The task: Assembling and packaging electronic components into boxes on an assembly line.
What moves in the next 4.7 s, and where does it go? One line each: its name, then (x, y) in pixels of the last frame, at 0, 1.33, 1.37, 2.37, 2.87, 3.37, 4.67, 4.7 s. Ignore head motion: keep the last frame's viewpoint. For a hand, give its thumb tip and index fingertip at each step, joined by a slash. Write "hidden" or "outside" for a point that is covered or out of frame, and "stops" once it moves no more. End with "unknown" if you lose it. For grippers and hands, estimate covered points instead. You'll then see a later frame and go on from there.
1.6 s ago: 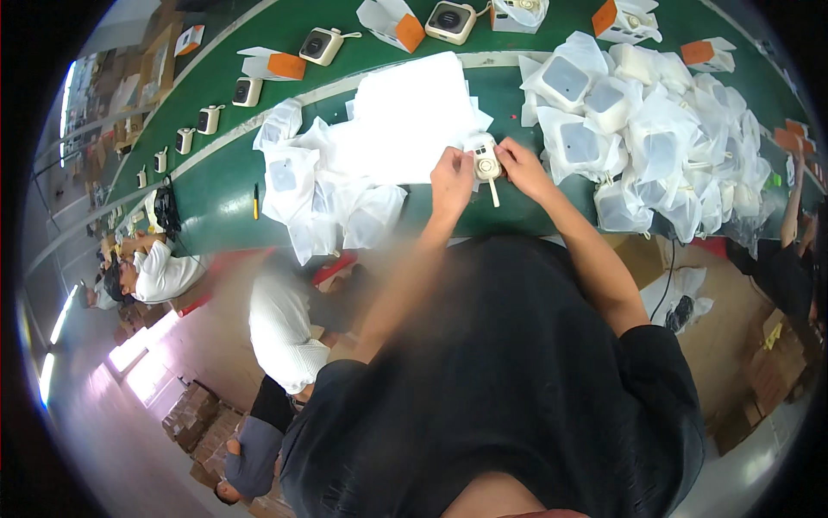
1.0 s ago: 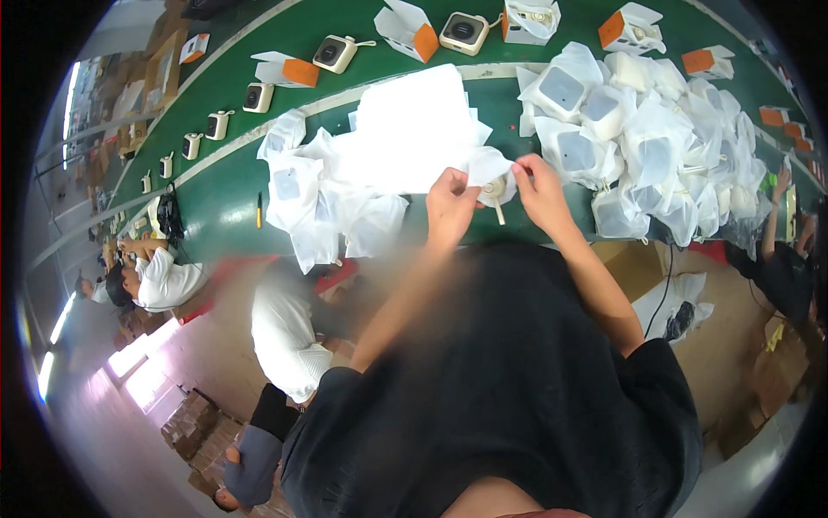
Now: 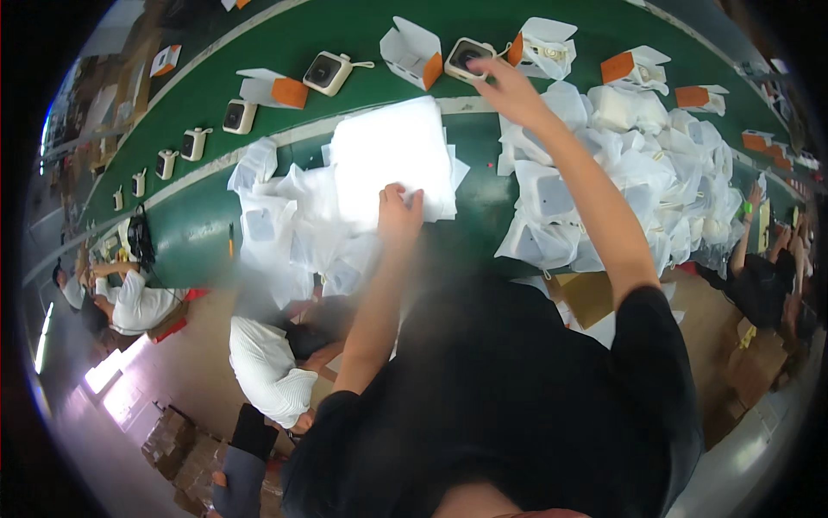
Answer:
cream portable fan with strap: (468, 60) (440, 216) (442, 214) (409, 218) (469, 169) (506, 44) (534, 53) (534, 53)
white protective bag: (399, 162) (410, 185) (410, 183) (407, 196) (466, 156) (507, 45) (536, 49) (536, 49)
cream portable fan with strap: (326, 73) (326, 73) (326, 73) (326, 73) (326, 73) (326, 73) (453, 196) (451, 205)
white and orange box: (413, 54) (413, 54) (413, 54) (413, 54) (413, 54) (496, 44) (527, 62) (527, 62)
left hand: (419, 193)/(402, 191) (407, 203)/(406, 201) (409, 206)/(409, 203) (433, 204)/(440, 207) (482, 175)/(489, 172) (480, 39)/(477, 39) (410, 206)/(409, 207) (412, 209)/(411, 210)
right hand: (476, 84)/(472, 65) (462, 185)/(455, 169) (457, 186)/(453, 167) (447, 211)/(432, 186) (487, 177)/(493, 129) (524, 67)/(513, 34) (468, 184)/(469, 165) (457, 196)/(457, 171)

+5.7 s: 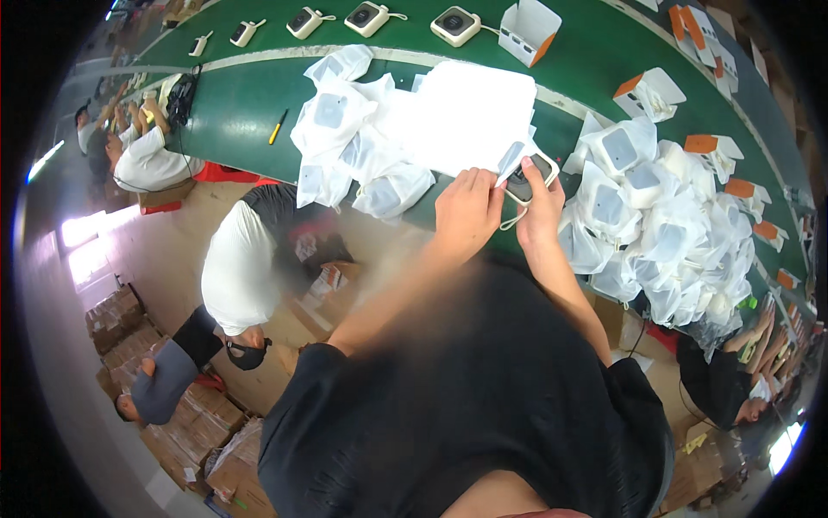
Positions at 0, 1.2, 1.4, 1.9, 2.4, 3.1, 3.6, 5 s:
cream portable fan with strap: (528, 176) (527, 160) (536, 171) (490, 205) (484, 235) (531, 195) (549, 200) (562, 161)
white protective bag: (505, 161) (482, 169) (471, 158) (467, 171) (462, 171) (505, 184) (509, 192) (550, 159)
left hand: (504, 191)/(494, 189) (512, 196)/(506, 190) (470, 163)/(464, 158) (477, 163)/(474, 156) (457, 164)/(456, 159) (506, 194)/(504, 178) (522, 232)/(525, 223) (549, 163)/(543, 170)
right hand: (529, 162)/(534, 156) (532, 177)/(527, 143) (552, 174)/(538, 146) (501, 226)/(486, 179) (516, 245)/(488, 208) (518, 204)/(525, 177) (537, 226)/(529, 181) (548, 189)/(559, 169)

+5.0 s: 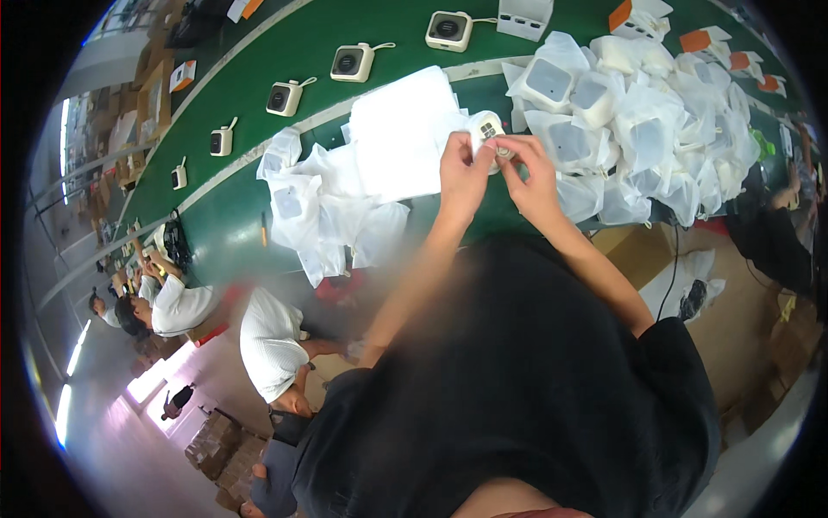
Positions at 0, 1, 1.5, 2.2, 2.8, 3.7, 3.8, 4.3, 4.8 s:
cream portable fan with strap: (486, 135) (490, 170) (571, 123) (578, 14) (585, 13) (602, 11) (602, 11) hidden hidden
white protective bag: (476, 140) (484, 152) (569, 115) (572, 10) (581, 10) (602, 11) (602, 11) hidden hidden
cream portable fan with strap: (448, 30) (448, 30) (448, 30) (448, 30) (503, 20) (466, 166) (469, 156) (491, 134) (492, 138)
white protective bag: hidden hidden hidden hidden (415, 144) (442, 155) (449, 160) (474, 140) (484, 172)
white and orange box: (524, 16) (524, 16) (524, 16) (586, 23) (624, 17) stops
left hand: (486, 139)/(486, 148) (469, 170)/(455, 182) (582, 125)/(564, 136) (555, 3)/(553, 4) (434, 163)/(420, 161) (440, 179)/(444, 176) (461, 182)/(462, 181) (494, 179)/(483, 175) (495, 158)/(488, 163)
right hand: (501, 162)/(499, 139) (522, 137)/(520, 136) (558, 153)/(571, 93) (585, 46)/(571, 14) (521, 31)/(508, 12) (463, 183)/(471, 146) (466, 180)/(480, 138) (480, 139)/(496, 119) (511, 144)/(499, 145)

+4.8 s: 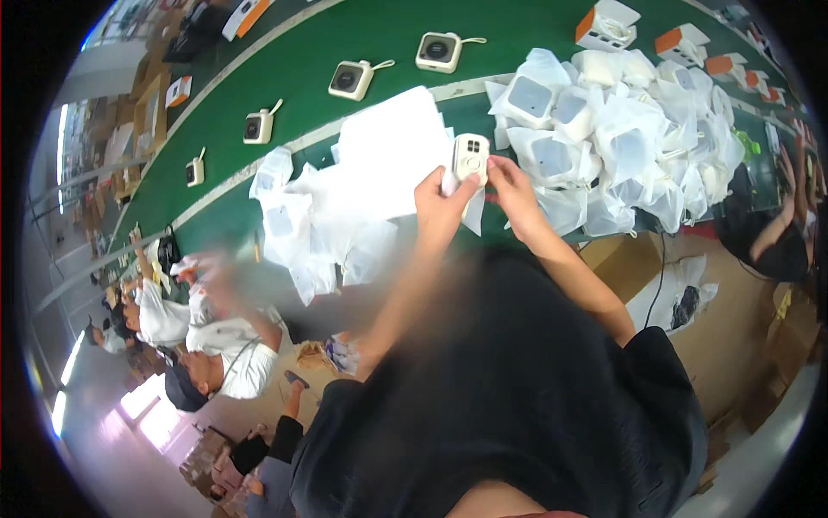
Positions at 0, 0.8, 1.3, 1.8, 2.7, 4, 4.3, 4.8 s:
cream portable fan with strap: (471, 158) (459, 182) (538, 189) (676, 170) hidden hidden hidden hidden
white protective bag: (466, 192) (460, 175) (535, 184) (672, 173) hidden hidden hidden hidden
cream portable fan with strap: (439, 52) (439, 52) (439, 52) (439, 52) (486, 46) (455, 158) (450, 171) (506, 175)
white protective bag: hidden hidden hidden hidden (398, 169) (452, 162) (455, 179) (494, 174)
left hand: (475, 177)/(468, 182) (480, 202)/(473, 207) (599, 223)/(588, 225) (472, 183)/(473, 183) (416, 181)/(400, 183) (473, 204)/(469, 197) (462, 179)/(462, 175) (498, 205)/(507, 201)
right hand: (491, 163)/(480, 164) (481, 176)/(479, 166) (553, 217)/(562, 166) (682, 166)/(682, 162) (501, 50)/(493, 30) (469, 161)/(458, 145) (472, 171)/(459, 149) (503, 200)/(516, 162)

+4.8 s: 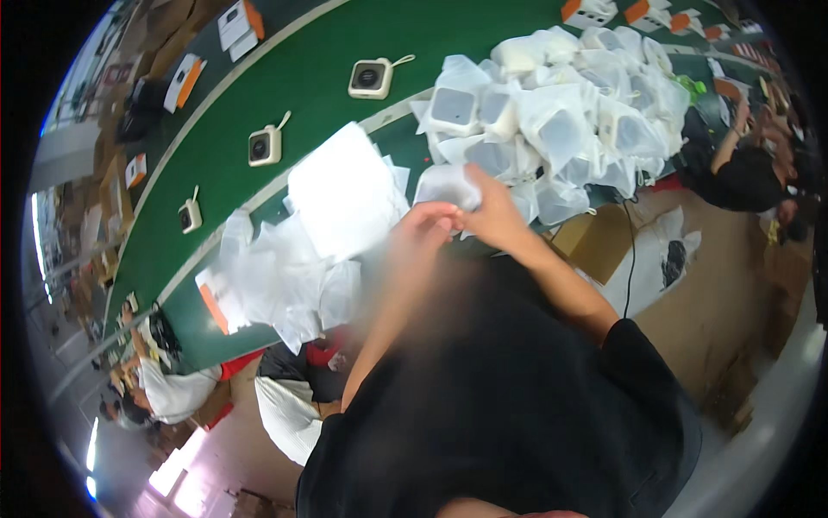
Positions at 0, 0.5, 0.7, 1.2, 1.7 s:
cream portable fan with strap: (448, 189) (618, 110) (613, 117) hidden hidden
white protective bag: (445, 186) (619, 106) (614, 114) hidden hidden
cream portable fan with strap: (370, 78) (370, 78) (370, 78) (370, 78) (406, 71)
left hand: (445, 220)/(453, 215) (384, 211)/(388, 208) (379, 219)/(384, 216) (386, 196)/(370, 197) (376, 210)/(369, 212)
right hand: (452, 213)/(458, 172) (613, 119)/(616, 102) (608, 129)/(621, 101) (486, 35)/(479, 14) (421, 76)/(416, 50)

